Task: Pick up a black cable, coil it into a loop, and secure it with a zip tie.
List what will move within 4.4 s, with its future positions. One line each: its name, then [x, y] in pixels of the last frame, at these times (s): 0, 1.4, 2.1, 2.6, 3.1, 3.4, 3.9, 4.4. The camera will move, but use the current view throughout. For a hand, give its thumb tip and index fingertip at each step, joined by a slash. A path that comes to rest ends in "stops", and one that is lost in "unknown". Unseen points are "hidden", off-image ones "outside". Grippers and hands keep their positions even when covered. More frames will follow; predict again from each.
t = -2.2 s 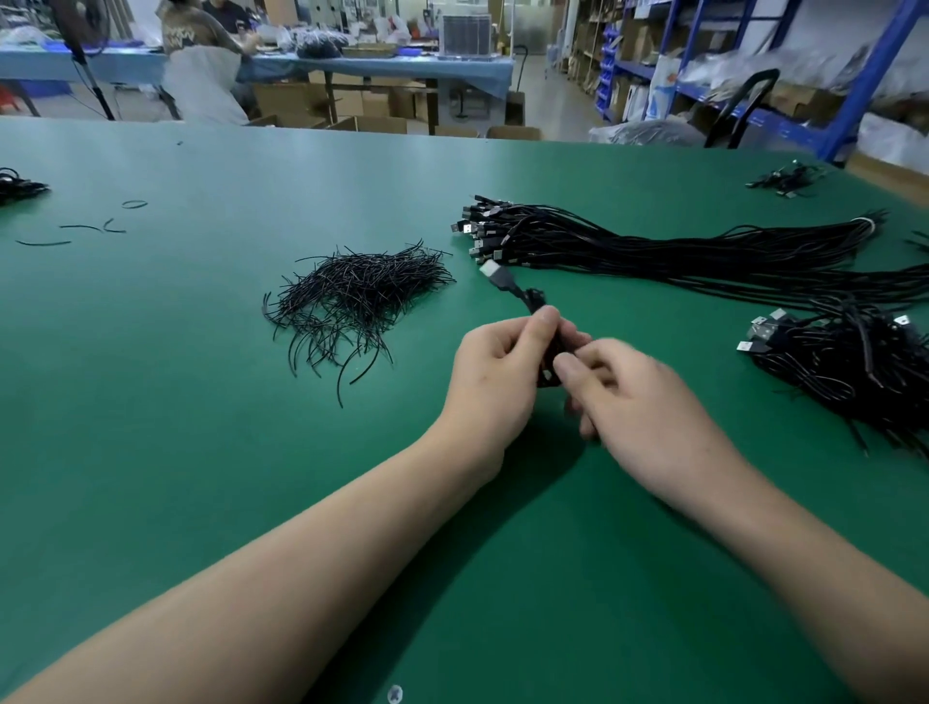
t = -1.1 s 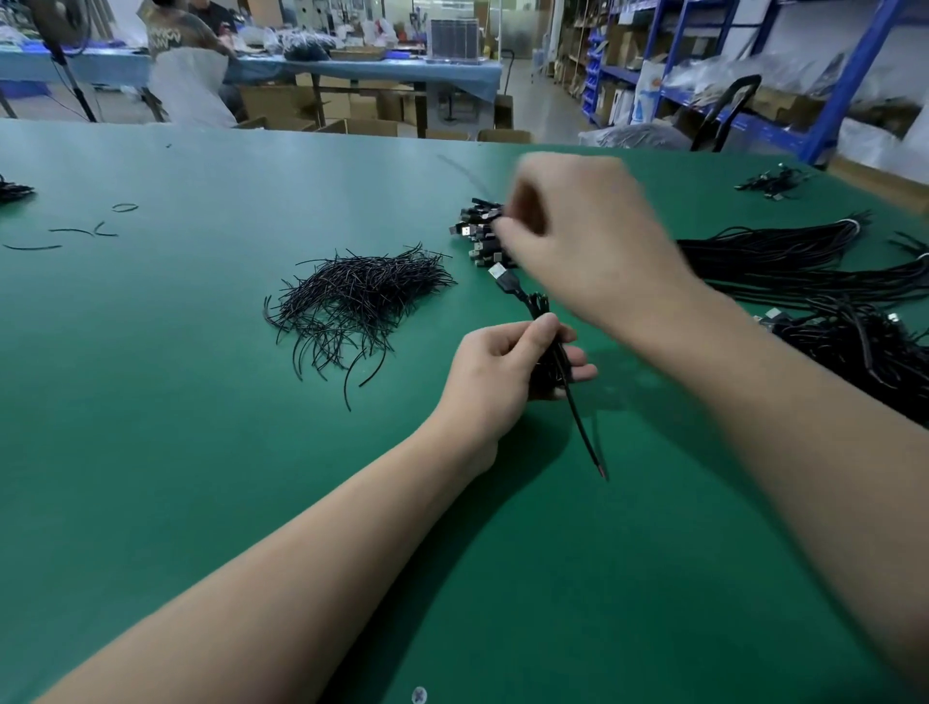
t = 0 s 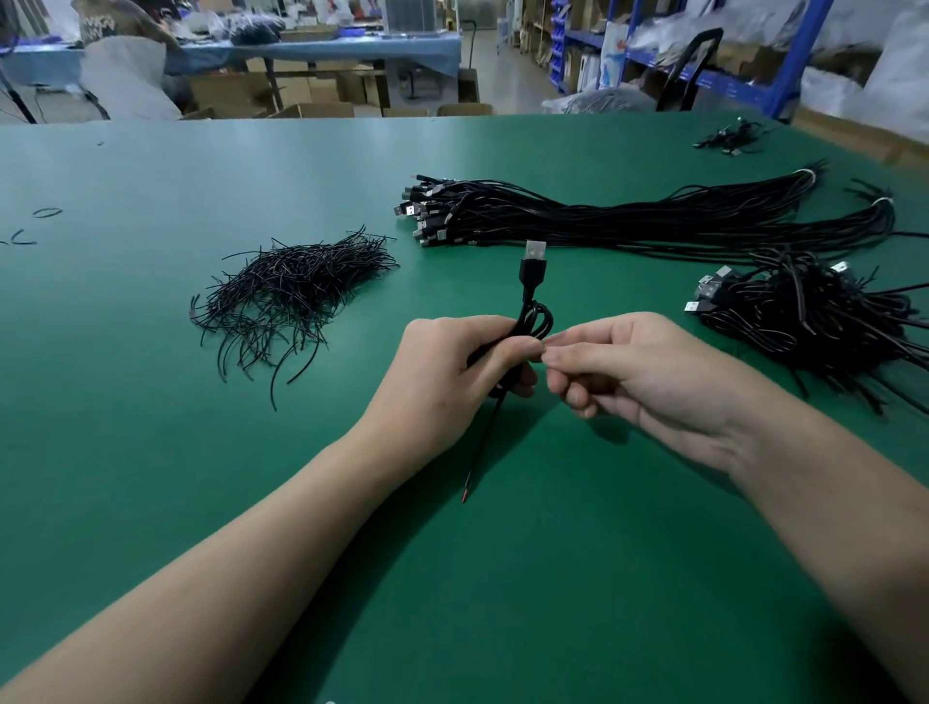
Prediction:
black USB cable: [520, 341] [526, 339] [542, 324] [559, 324] [554, 320] [555, 324] [540, 325] [536, 326]
thin black twist tie: [540, 347] hidden [533, 330] [545, 330] [539, 327] [544, 324] [540, 323] [552, 332]
left hand: [525, 335]/[516, 371] [529, 312]/[558, 322] [508, 288]/[576, 309] [533, 330]/[537, 351] [521, 332]/[525, 352] [502, 303]/[521, 323] [512, 324]/[531, 286] [523, 337]/[529, 296]
right hand: [542, 362]/[533, 363] [526, 326]/[497, 338] [534, 321]/[511, 326] [546, 311]/[533, 334] [536, 340]/[528, 356] [539, 330]/[541, 362] [530, 331]/[526, 367] [534, 331]/[546, 375]

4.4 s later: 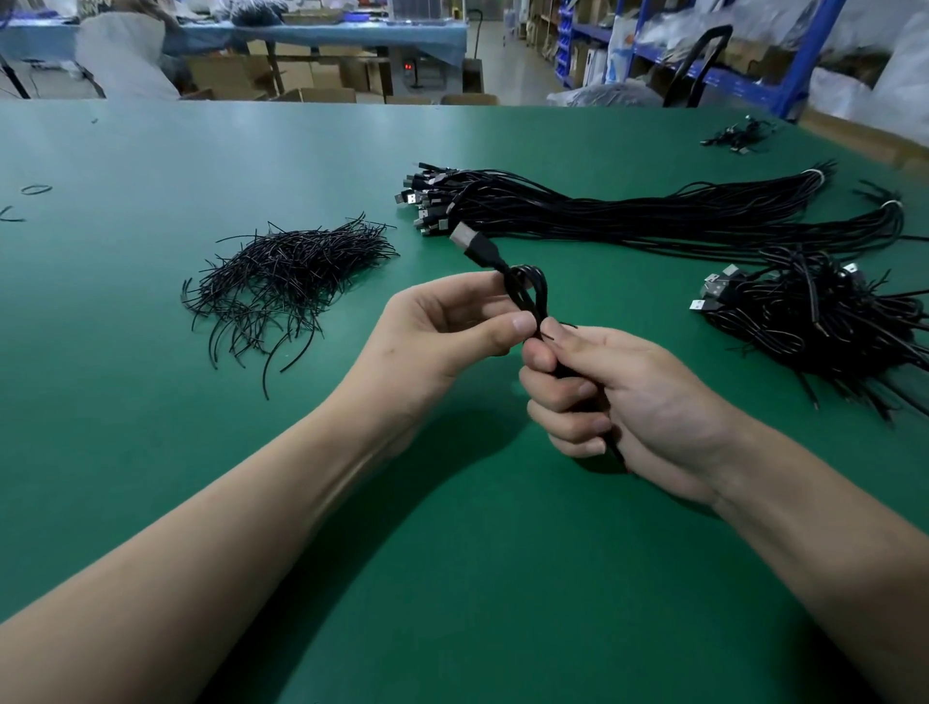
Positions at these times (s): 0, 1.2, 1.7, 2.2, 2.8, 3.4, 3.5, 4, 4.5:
black USB cable: [540, 319] [535, 320] [531, 325] [542, 325] [538, 335] [555, 322] [557, 319] [558, 337] [557, 316]
left hand: [527, 330]/[533, 287] [527, 317]/[543, 338] [527, 320]/[526, 346] [530, 326]/[535, 331] [534, 335]/[523, 326] [552, 318]/[547, 328] [555, 311]/[549, 320] [552, 343]/[546, 311] [565, 320]/[543, 350]
right hand: [538, 323]/[549, 370] [534, 329]/[526, 366] [547, 317]/[553, 325] [551, 328]/[551, 340] [546, 343]/[549, 373] [572, 285]/[587, 352] [574, 279]/[606, 348] [559, 305]/[541, 361] [581, 280]/[604, 349]

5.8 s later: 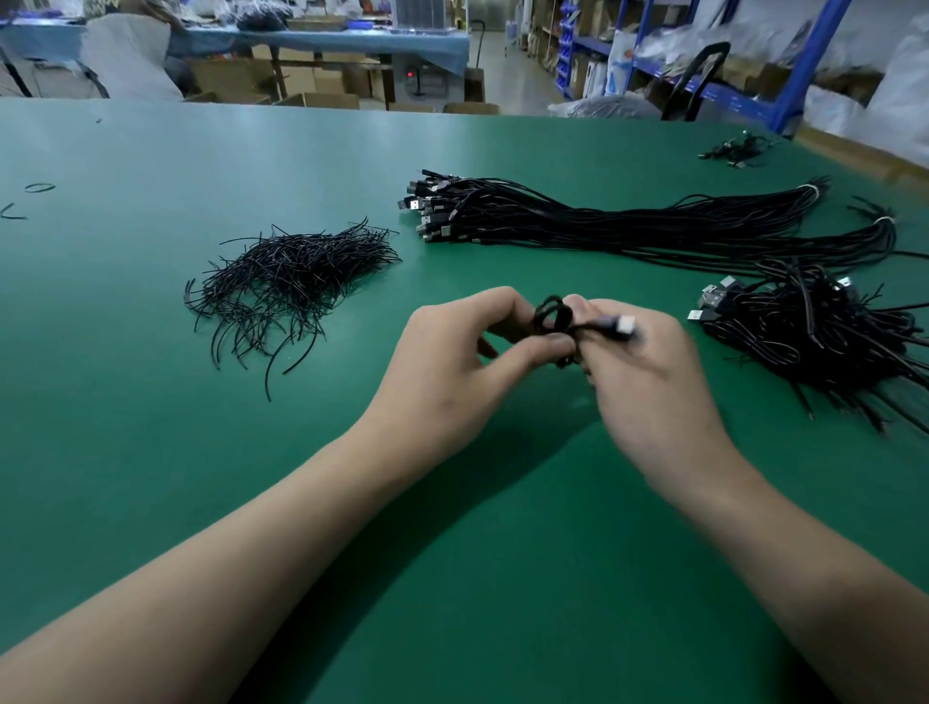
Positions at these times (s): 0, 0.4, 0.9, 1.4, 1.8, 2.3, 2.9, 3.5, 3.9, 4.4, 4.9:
black USB cable: [556, 327] [558, 344] [561, 327] [571, 320] [564, 336] [562, 331] [537, 331] [545, 331] [544, 342] [547, 328] [550, 336]
thin black twist tie: hidden hidden hidden [569, 320] [566, 331] [566, 330] [551, 332] stops
left hand: [557, 334]/[539, 340] [561, 313]/[559, 374] [565, 344]/[554, 353] [534, 307]/[553, 328] [535, 340]/[563, 315] [550, 326]/[541, 364] [546, 328]/[529, 331] [539, 319]/[546, 351] [535, 348]/[545, 317] [541, 317]/[549, 337] [520, 350]/[561, 299]
right hand: [570, 302]/[587, 372] [570, 293]/[598, 354] [572, 295]/[569, 362] [589, 282]/[616, 355] [577, 306]/[604, 361] [574, 300]/[576, 370] [557, 327]/[567, 368] [556, 317]/[575, 358] [552, 325]/[563, 365] [562, 312]/[573, 355] [562, 328]/[579, 359]

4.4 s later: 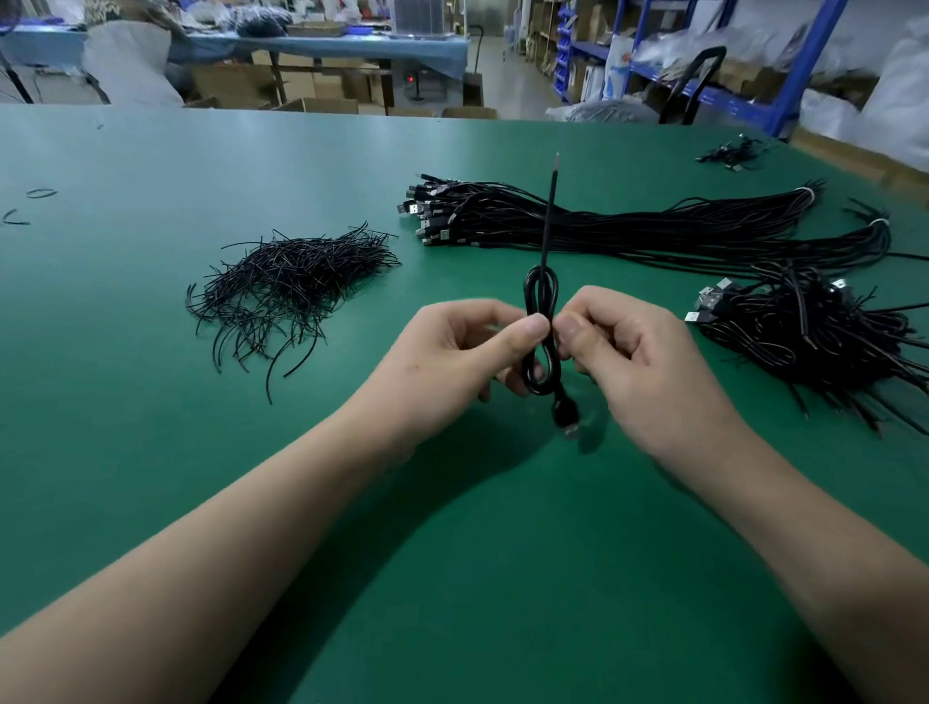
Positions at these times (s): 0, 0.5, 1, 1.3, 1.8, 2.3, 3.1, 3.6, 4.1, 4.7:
black USB cable: [541, 329] [545, 338] [535, 329] [535, 344] [556, 351] [816, 207] [765, 317] [703, 371] stops
thin black twist tie: [550, 329] [551, 333] [542, 331] [538, 342] [557, 351] hidden hidden hidden [701, 376] [701, 376]
left hand: [538, 319]/[547, 339] [518, 352]/[558, 301] [529, 310]/[539, 370] [535, 322]/[539, 384] [545, 360]/[543, 392] [548, 362]/[551, 387] [550, 371]/[557, 396] [553, 375]/[561, 400] [554, 371]/[562, 396] [557, 369]/[557, 398]
right hand: [559, 314]/[570, 357] [559, 330]/[577, 360] [550, 327]/[565, 367] [552, 328]/[571, 362] [541, 331]/[557, 361] [820, 211]/[866, 230] [716, 292]/[778, 293] [653, 358]/[685, 287] [566, 263]/[570, 231] [480, 216]/[449, 206]

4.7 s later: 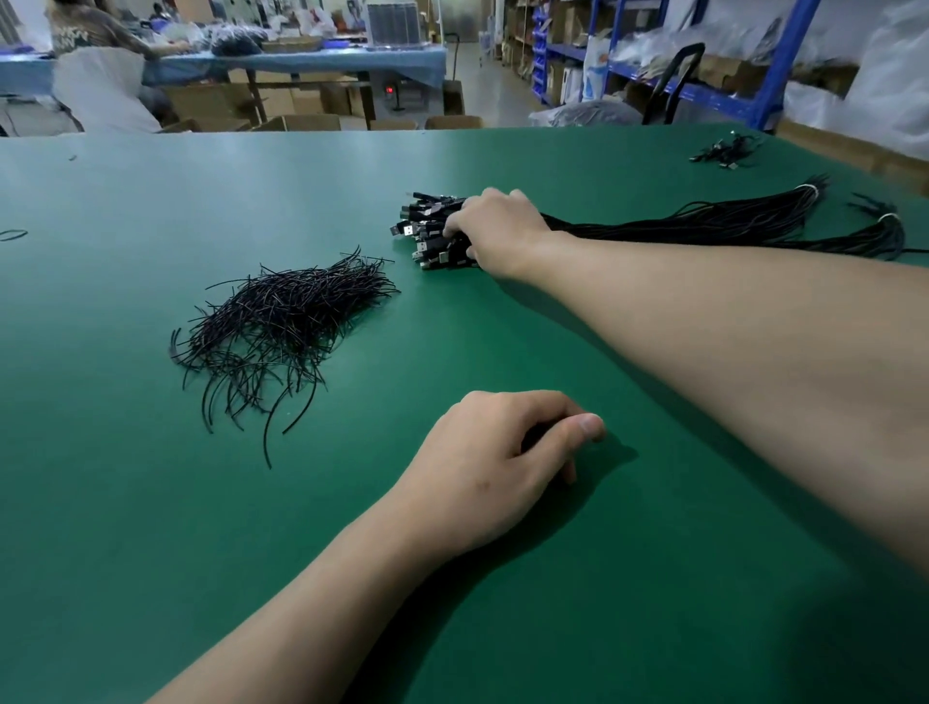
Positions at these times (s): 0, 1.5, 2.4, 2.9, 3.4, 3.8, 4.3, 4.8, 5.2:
black USB cable: hidden hidden [573, 141] [581, 220] [591, 330] [604, 455] [568, 392] [600, 314] [683, 296]
left hand: [586, 413]/[586, 442] [504, 282]/[501, 254] [526, 102]/[507, 85] unknown
right hand: [480, 236]/[446, 226] [544, 267]/[542, 247] [546, 108]/[537, 124] unknown

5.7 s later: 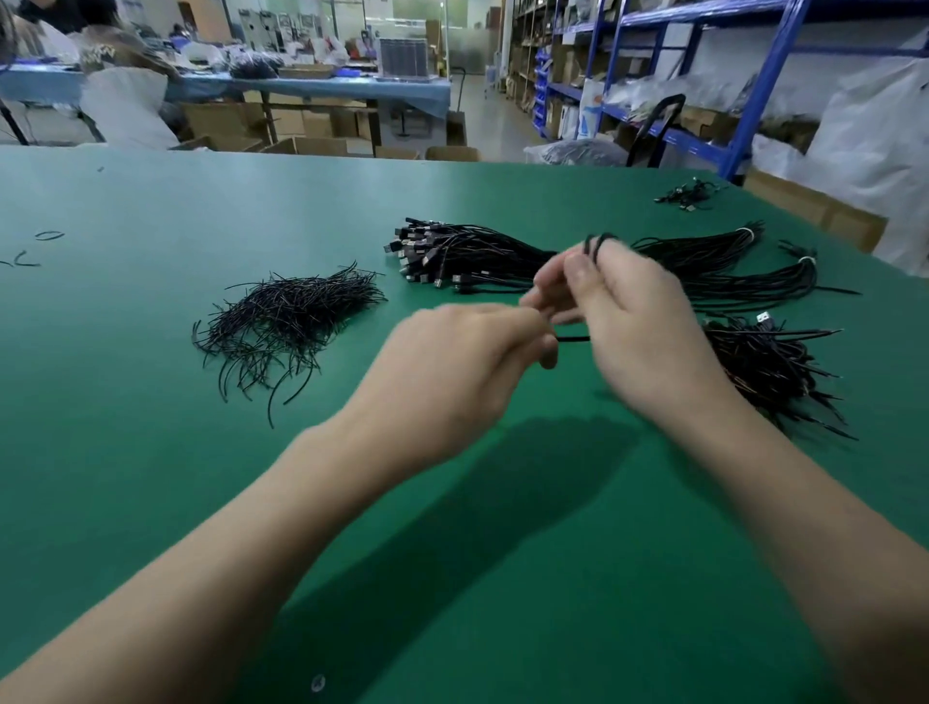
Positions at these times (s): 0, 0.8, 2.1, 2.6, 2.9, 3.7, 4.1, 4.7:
black USB cable: [592, 283] [523, 369] [520, 375] [522, 341] [562, 329] [511, 357] [473, 359] [513, 368]
left hand: [549, 337]/[545, 361] [519, 347]/[506, 335] [487, 366]/[498, 381] [501, 374]/[512, 369] [507, 358]/[514, 349] [516, 356]/[526, 341] [478, 334]/[493, 353] [351, 353]/[331, 360]
right hand: [576, 253]/[546, 289] [515, 334]/[517, 404] [532, 333]/[563, 328] [498, 303]/[472, 345] [542, 293]/[497, 341] [484, 373]/[484, 393] [452, 399]/[435, 391] [506, 364]/[503, 398]

